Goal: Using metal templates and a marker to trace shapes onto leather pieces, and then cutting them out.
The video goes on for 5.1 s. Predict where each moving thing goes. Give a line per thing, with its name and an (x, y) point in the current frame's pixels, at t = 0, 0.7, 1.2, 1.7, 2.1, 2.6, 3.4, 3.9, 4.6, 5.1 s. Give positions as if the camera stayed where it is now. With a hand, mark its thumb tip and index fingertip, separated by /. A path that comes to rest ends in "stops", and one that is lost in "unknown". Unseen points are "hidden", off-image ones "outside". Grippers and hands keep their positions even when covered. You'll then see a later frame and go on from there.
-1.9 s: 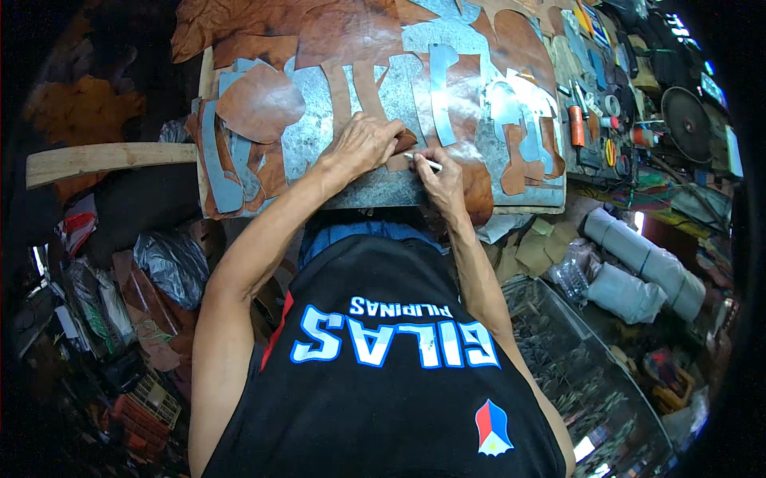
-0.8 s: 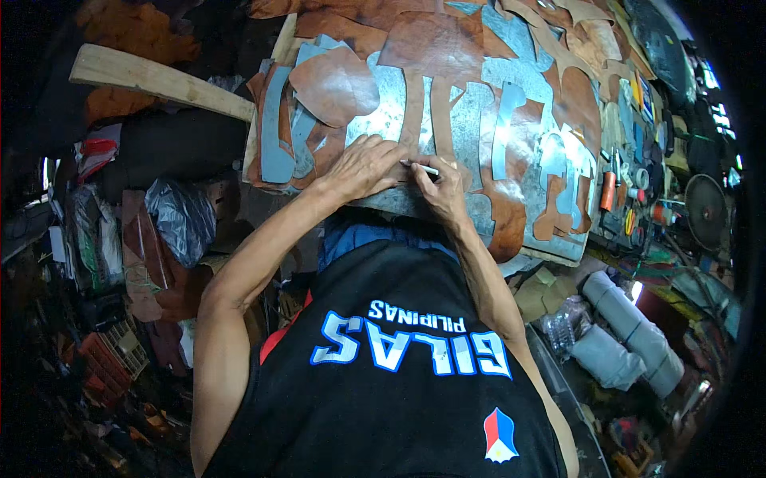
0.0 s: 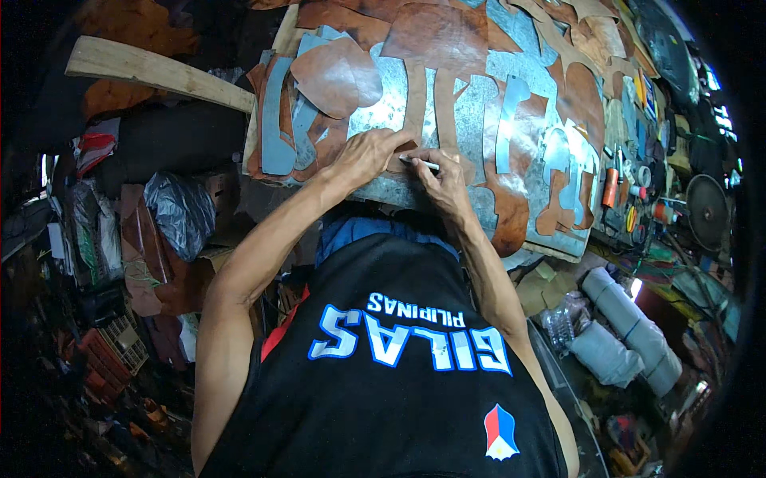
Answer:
white marker: (423, 164) (441, 156) (444, 158) (439, 157) (427, 159) (467, 165) (475, 167) (413, 190) hidden hidden
curved tan leather strips: (445, 115) (445, 115) (445, 115) (445, 115) (445, 115) (445, 115) (447, 132) (379, 144) (412, 114) (442, 87)
curved tan leather strips: (414, 112) (414, 112) (414, 112) (414, 112) (415, 111) (413, 115) (392, 121) hidden hidden hidden
left hand: (390, 147)/(408, 133) (404, 172)/(409, 143) (402, 167)/(409, 143) (401, 171)/(410, 144) (395, 148)/(409, 129) (403, 168)/(417, 137) (374, 157)/(374, 130) (369, 188)/(381, 192) (426, 115)/(424, 113) (466, 103)/(459, 104)
right hand: (418, 161)/(415, 155) (436, 152)/(433, 152) (439, 154)/(435, 157) (433, 154)/(431, 156) (420, 155)/(416, 155) (464, 146)/(458, 153) (461, 166)/(456, 155) (398, 185)/(398, 167) (447, 169)/(475, 138) (483, 147)/(504, 124)

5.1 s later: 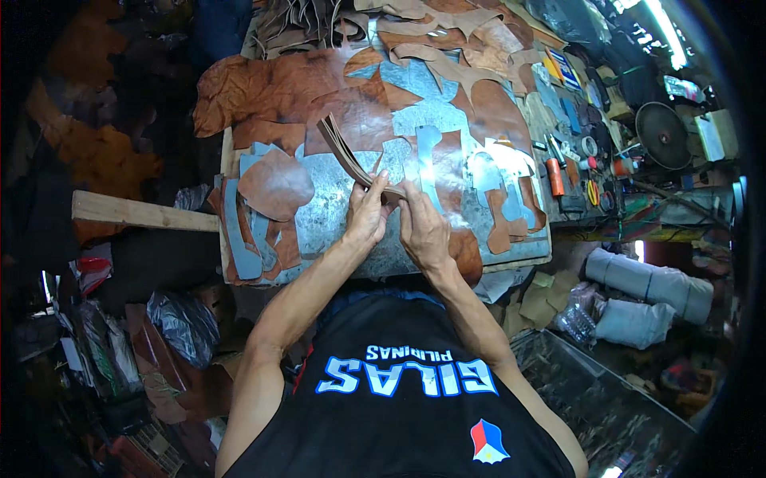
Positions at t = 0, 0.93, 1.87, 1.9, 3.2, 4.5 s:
curved tan leather strips: (356, 167) (351, 148) stops
curved metal template: (235, 233) (235, 233) (234, 224) (233, 224) (227, 225) (239, 213)
curved brown leather strips: (247, 223) (247, 223) (247, 223) (247, 223) (247, 223) (259, 205)
left hand: (381, 172)/(378, 174) (231, 212)/(228, 215) (267, 257)/(230, 238) (267, 258)/(230, 238) (248, 267)/(223, 240) (276, 264)/(249, 238)
right hand: (405, 204)/(414, 177) (407, 181)/(412, 175) (383, 266)/(378, 266) (382, 266)/(376, 266) (364, 276)/(359, 276) (265, 245)/(271, 262)

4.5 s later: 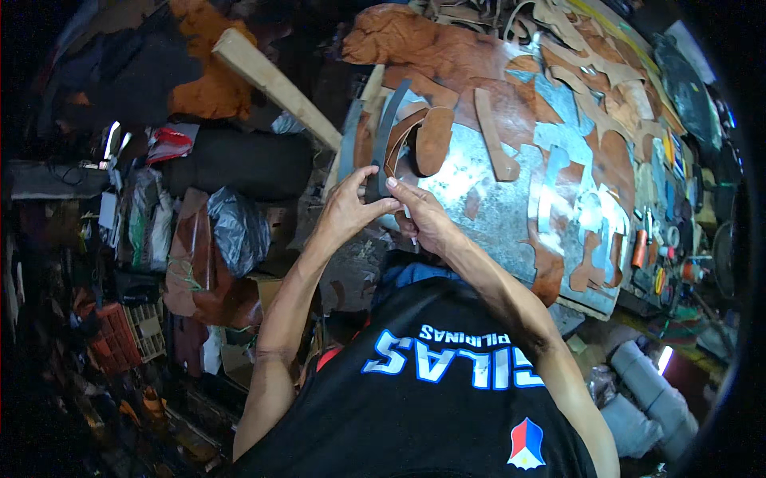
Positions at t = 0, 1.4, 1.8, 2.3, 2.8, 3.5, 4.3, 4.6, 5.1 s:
curved metal template: (383, 137) (577, 112) (568, 147) (526, 174) (518, 189) (620, 81) (583, 100) stops
curved brown leather strips: (402, 141) (473, 240) (462, 210) (464, 222) (474, 227) (465, 211) (473, 207) (464, 212) (497, 183)
left hand: (391, 203)/(371, 168) (558, 112)/(565, 124) (550, 118)/(553, 121) (548, 154)/(564, 146) (545, 166)/(560, 142) (619, 93)/(616, 84) (457, 230)/(457, 238) (454, 227)/(460, 232) (442, 212)/(446, 209)
right hand: (394, 179)/(390, 198) (478, 237)/(469, 230) (473, 240)/(464, 235) (471, 240)/(462, 236) (476, 239)/(466, 237) (470, 241)/(460, 238) (483, 240)/(472, 242) (472, 231)/(466, 244) (506, 219)/(503, 213)

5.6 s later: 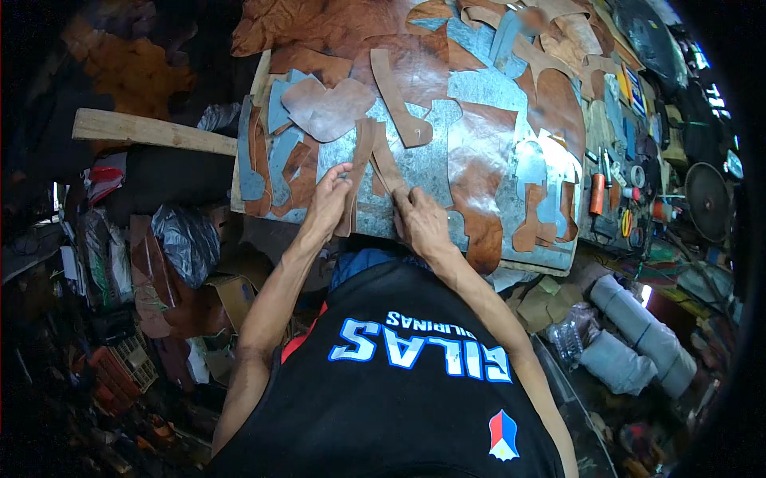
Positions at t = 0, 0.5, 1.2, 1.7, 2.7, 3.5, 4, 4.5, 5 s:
white marker: hidden (469, 229) (438, 222) (445, 223) (440, 229) (444, 238) (391, 224) (403, 223) (400, 226)
curved brown leather strips: (388, 167) (403, 172) (403, 172) (403, 172) (390, 169) (389, 175) stops
left hand: (344, 176)/(348, 166) (359, 191)/(354, 179) (414, 230)/(417, 201) (416, 229)/(419, 201) (412, 217)/(414, 203) (386, 212)/(388, 194) (364, 236)/(362, 213) (363, 235)/(361, 216) (365, 205)/(362, 199)
right hand: (405, 212)/(401, 192) (473, 200)/(457, 196) (431, 222)/(430, 217) (440, 219)/(437, 216) (434, 226)/(433, 223) (434, 232)/(430, 227) (384, 224)/(381, 220) (394, 219)/(392, 218) (388, 221)/(387, 217)

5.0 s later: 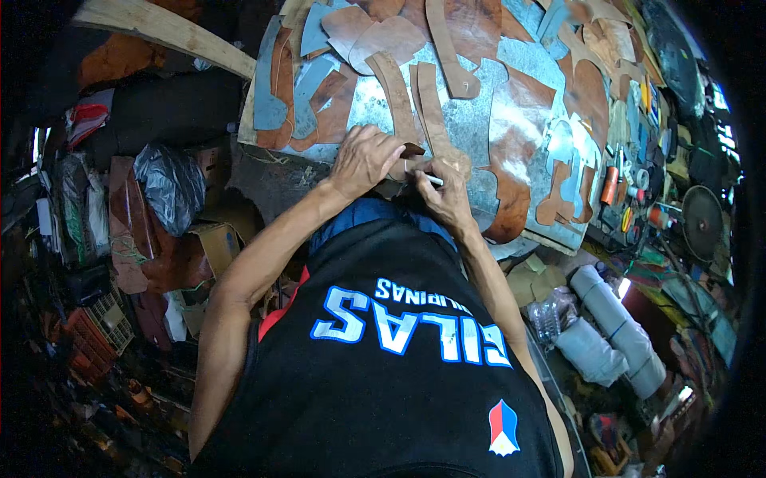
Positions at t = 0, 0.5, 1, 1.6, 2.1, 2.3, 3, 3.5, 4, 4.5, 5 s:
white marker: (432, 179) (461, 177) hidden hidden (457, 171) (447, 173) hidden hidden (456, 149) (447, 111) (459, 143)
curved brown leather strips: (434, 122) (434, 122) (435, 122) (437, 127) (433, 137) (414, 144) (398, 126) (447, 57) (419, 67) (404, 56) (407, 60)
curved brown leather strips: (401, 111) (402, 110) (402, 114) (403, 110) (398, 113) (384, 147) hidden hidden hidden hidden hidden
left hand: (399, 151)/(396, 143) (404, 169)/(398, 156) (392, 185)/(398, 164) (400, 180)/(399, 164) (383, 154)/(379, 141) (374, 187)/(374, 175) (392, 149)/(406, 152) (464, 69)/(471, 73) (431, 68)/(425, 74) outside (282, 111)/(258, 103)
right hand: (421, 172)/(419, 167) (446, 169)/(444, 171) (449, 172)/(462, 151) (443, 178)/(458, 160) (442, 171)/(442, 157) (427, 173)/(418, 159) (425, 200)/(409, 169) (467, 115)/(494, 91) (449, 138)/(454, 120) (426, 102)/(421, 105) (446, 137)/(446, 131)

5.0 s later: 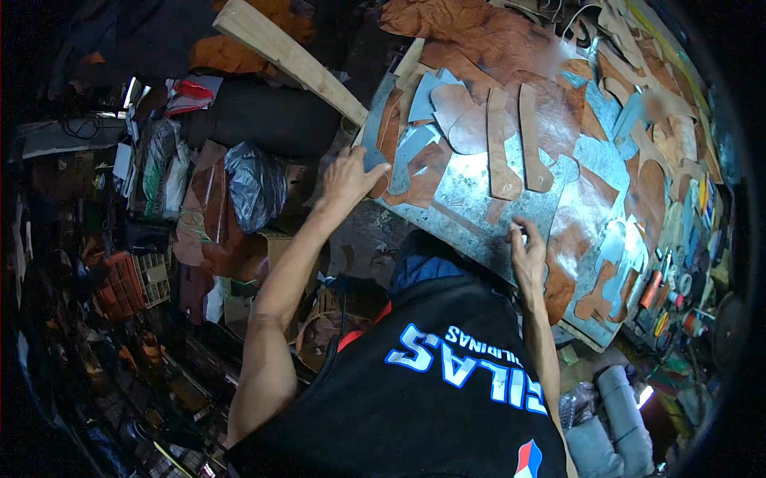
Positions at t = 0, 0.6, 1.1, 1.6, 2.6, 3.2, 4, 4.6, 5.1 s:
white marker: (524, 232) (447, 251) (619, 194) (576, 193) (487, 266) (509, 261) (487, 239) (503, 249) (493, 253)
curved metal template: (375, 123) (426, 219) (617, 140) hidden hidden hidden hidden hidden hidden
long curved leather piece: (389, 134) (389, 134) (389, 134) (389, 134) (384, 138) (440, 191) (455, 195) (453, 179) (461, 203)
left hand: (383, 164)/(363, 150) (380, 193)/(363, 162) (455, 212)/(436, 157) (482, 373)/(496, 349) (395, 176)/(372, 160) (451, 220)/(451, 227) (462, 228)/(447, 242) (469, 231)/(476, 209) (469, 218)/(469, 197)
right hand: (514, 225)/(516, 218) (433, 253)/(441, 228) (612, 180)/(609, 175) (576, 189)/(558, 188) (473, 265)/(465, 264) (523, 234)/(508, 238) (482, 237)/(477, 231) (495, 245)/(490, 242) (486, 249)/(484, 246)

